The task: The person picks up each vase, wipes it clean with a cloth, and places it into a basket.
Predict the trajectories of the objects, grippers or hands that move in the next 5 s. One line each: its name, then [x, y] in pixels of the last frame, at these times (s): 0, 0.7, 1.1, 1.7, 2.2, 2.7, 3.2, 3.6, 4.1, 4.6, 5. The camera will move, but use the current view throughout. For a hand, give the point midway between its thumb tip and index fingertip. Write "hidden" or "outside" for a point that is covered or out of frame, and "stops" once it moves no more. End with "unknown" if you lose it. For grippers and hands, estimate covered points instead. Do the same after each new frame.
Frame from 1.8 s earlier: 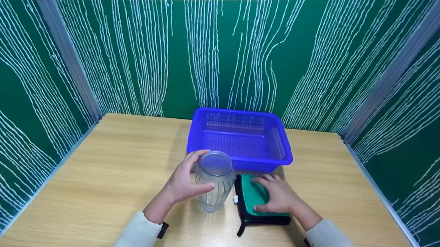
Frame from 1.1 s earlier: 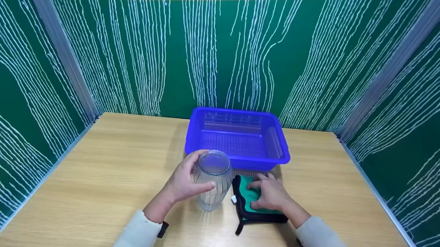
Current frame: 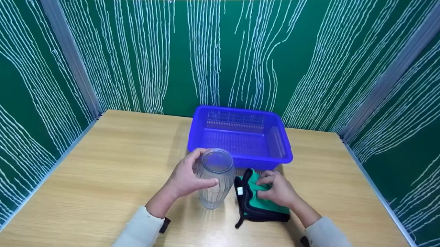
green and black cloth: [259, 197] [261, 190] [259, 175] [250, 162] [239, 175] [236, 181] [233, 185] [232, 187] [232, 196] [230, 205] [229, 205]
right hand: [265, 189] [277, 172] [279, 153] [274, 140] [255, 151] [246, 158] [239, 163] [239, 169] [240, 179] [237, 187] [237, 188]

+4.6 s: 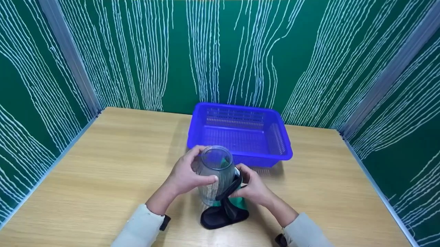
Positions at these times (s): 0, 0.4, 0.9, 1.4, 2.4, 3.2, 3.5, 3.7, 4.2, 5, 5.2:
green and black cloth: [230, 202] [229, 202] [228, 200] [231, 188] [232, 185] [231, 193] [229, 200] [229, 202] [229, 203] stops
right hand: [237, 184] [236, 185] [237, 179] [239, 165] [235, 163] [237, 173] [235, 179] [235, 182] [234, 183] stops

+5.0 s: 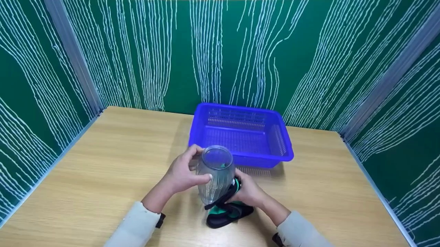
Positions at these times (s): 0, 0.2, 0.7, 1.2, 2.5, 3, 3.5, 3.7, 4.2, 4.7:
green and black cloth: [229, 206] [229, 206] [229, 202] [232, 189] [232, 184] [232, 188] [231, 197] [231, 200] [230, 203] [230, 205]
right hand: [232, 186] [232, 185] [235, 179] [238, 167] [237, 165] [239, 170] [237, 177] [235, 181] [233, 186] [233, 188]

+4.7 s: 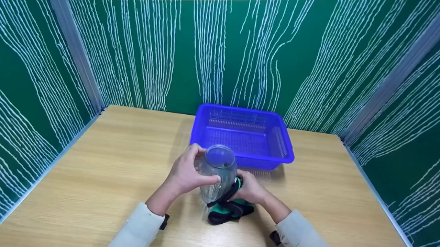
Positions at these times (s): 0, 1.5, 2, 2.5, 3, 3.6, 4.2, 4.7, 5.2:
green and black cloth: [230, 205] [233, 191] [235, 183] [235, 183] [234, 187] [232, 196] [230, 205] stops
right hand: [234, 188] [241, 172] [240, 162] [240, 160] [239, 167] [239, 175] [233, 187] stops

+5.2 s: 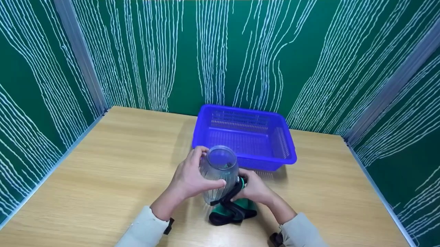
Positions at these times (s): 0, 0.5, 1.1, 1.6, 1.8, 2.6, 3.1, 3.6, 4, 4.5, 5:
green and black cloth: [232, 205] [233, 201] [235, 191] [233, 184] [233, 184] [235, 189] [235, 194] [232, 202] [231, 206] stops
right hand: [236, 187] [240, 183] [243, 169] [241, 160] [241, 160] [242, 167] [243, 175] [238, 183] stops

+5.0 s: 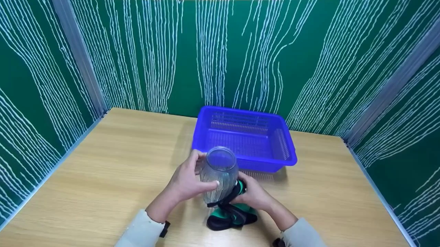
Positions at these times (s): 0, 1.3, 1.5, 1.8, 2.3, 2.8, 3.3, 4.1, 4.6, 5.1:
green and black cloth: [232, 209] [233, 194] [233, 191] [234, 188] [234, 188] [234, 191] [232, 201] [232, 207] stops
right hand: [236, 187] [242, 169] [241, 167] [240, 164] [239, 166] [240, 172] [240, 184] [238, 193] [237, 194] [238, 187]

